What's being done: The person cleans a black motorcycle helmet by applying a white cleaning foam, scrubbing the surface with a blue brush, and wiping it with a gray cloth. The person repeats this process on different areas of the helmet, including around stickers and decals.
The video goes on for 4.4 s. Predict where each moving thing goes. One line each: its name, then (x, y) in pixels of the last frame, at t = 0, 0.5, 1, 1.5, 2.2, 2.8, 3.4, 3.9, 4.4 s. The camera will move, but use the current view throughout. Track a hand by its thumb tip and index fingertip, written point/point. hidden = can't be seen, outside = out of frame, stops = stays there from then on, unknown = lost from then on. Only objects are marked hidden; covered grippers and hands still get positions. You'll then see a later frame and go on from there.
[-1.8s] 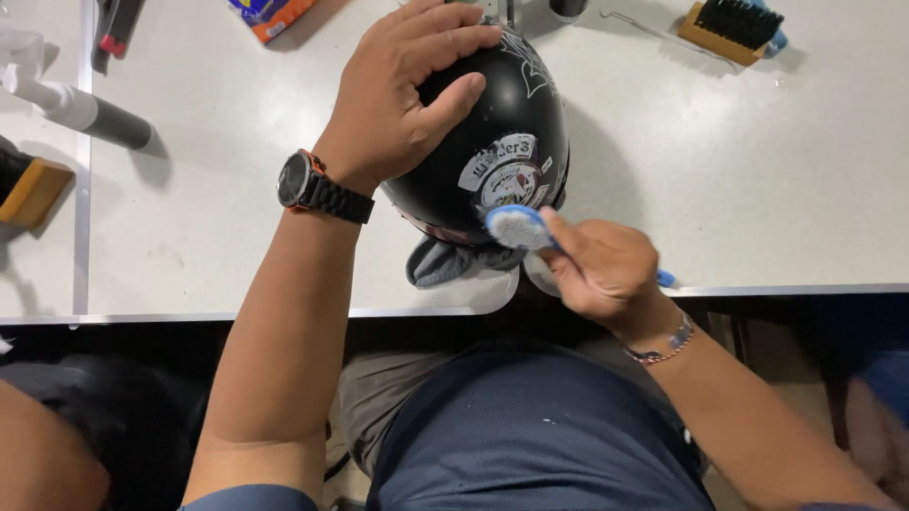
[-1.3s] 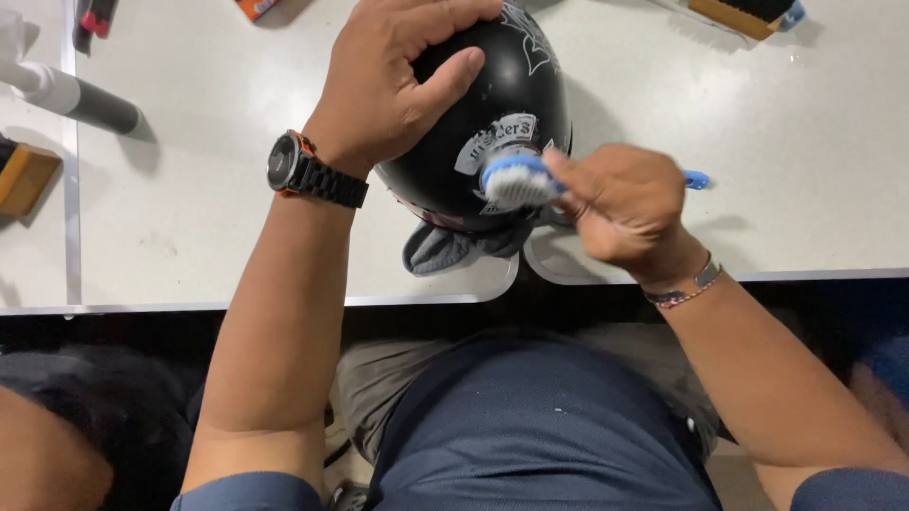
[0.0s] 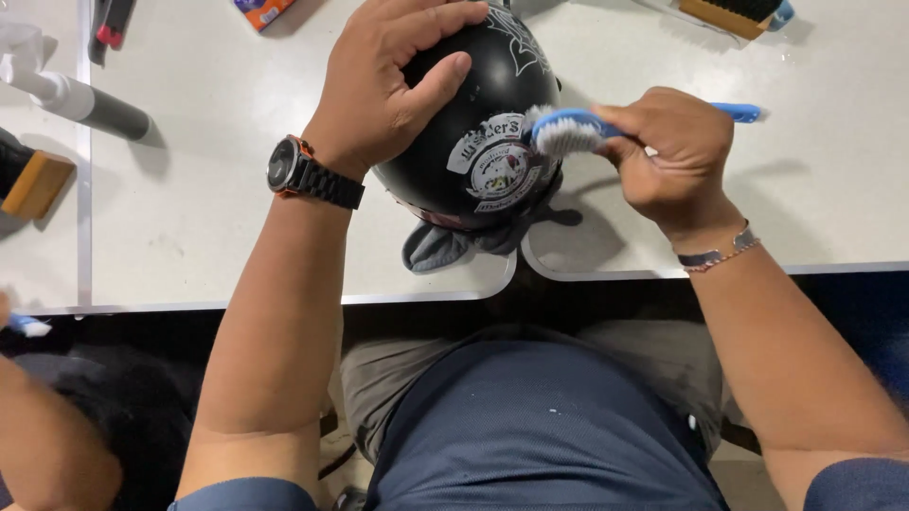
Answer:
blue long-handled scrub brush: (646, 122) (647, 111) (625, 119) (627, 140) (629, 153) (602, 182) (608, 181) (636, 157) (640, 149)
left hand: (463, 61)/(484, 17) (463, 59)/(486, 12) (461, 54)/(483, 12) (465, 55)/(483, 16) (463, 57)/(481, 18) (457, 59)/(475, 19) (459, 59)/(449, 60) (460, 61)/(476, 23) (458, 64)/(479, 15)
right hand: (582, 132)/(587, 113) (586, 111)/(584, 93) (554, 114)/(550, 93) (569, 141)/(572, 120) (562, 182)/(555, 173) (547, 194)/(552, 203) (562, 182)/(558, 201) (586, 157)/(588, 178) (579, 157)/(575, 173)

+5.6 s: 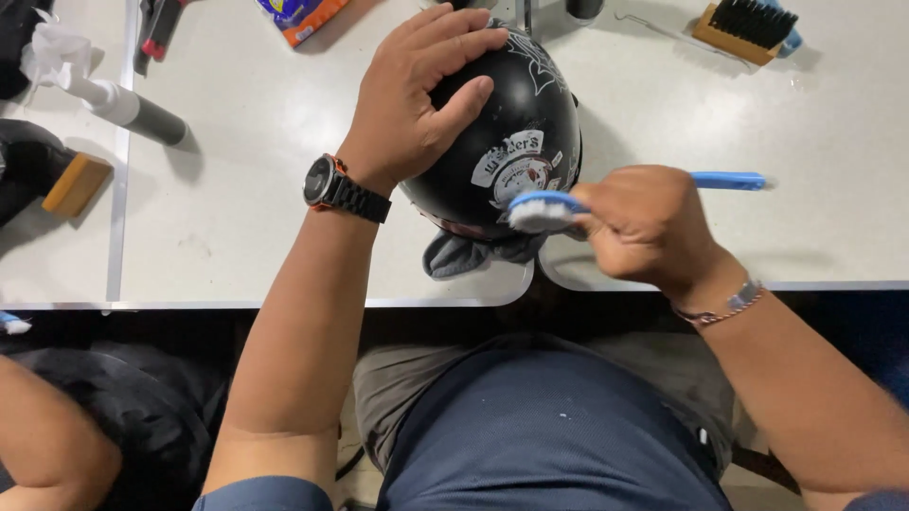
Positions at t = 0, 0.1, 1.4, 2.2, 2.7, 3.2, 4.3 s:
black motorcycle helmet with stickers: (487, 133) (485, 136) (500, 127) (477, 120) (473, 114) (458, 145) (435, 132)
blue long-handled scrub brush: (636, 194) (620, 173) (763, 186) (763, 195) stops
gray cloth: (477, 253) (477, 253) (477, 253) (495, 249) (576, 219) (678, 199) (607, 176)
left hand: (486, 84)/(503, 41) (488, 82)/(503, 40) (477, 75)/(499, 37) (404, 187)/(402, 184) (383, 173)/(443, 161) (365, 198)/(430, 169) (338, 189)/(397, 163)
right hand: (574, 198)/(570, 209) (574, 179)/(576, 200) (735, 154)/(735, 183) (554, 223)/(564, 196) (666, 190)/(655, 202) (731, 146)/(721, 165) (664, 148)/(660, 123)

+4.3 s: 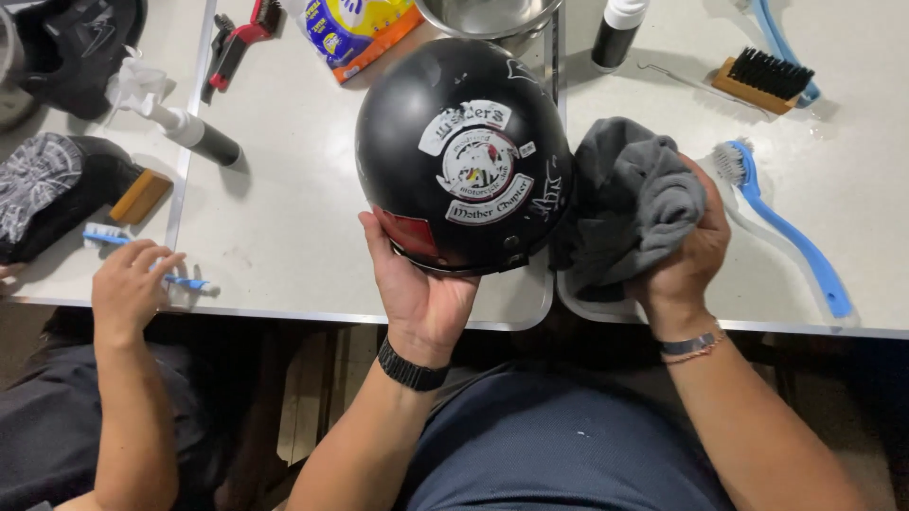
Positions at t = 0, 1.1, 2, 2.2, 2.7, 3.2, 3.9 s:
black motorcycle helmet with stickers: (463, 156) (473, 152) (478, 164) (475, 166) (477, 174) (355, 135) (375, 146)
gray cloth: (625, 203) (627, 213) (592, 267) (596, 263) (590, 257) (578, 247) (631, 277)
left hand: (371, 203)/(426, 182) (380, 194)/(438, 167) (422, 208)/(468, 181) (450, 226)/(473, 198) (531, 261)/(515, 206) (363, 251)/(363, 173) (340, 277)/(340, 187)
right hand: (680, 178)/(676, 155) (666, 206)/(676, 177) (543, 291)/(560, 225) (558, 298)/(581, 241) (575, 282)/(586, 245) (648, 206)/(665, 188) (638, 293)/(630, 271)

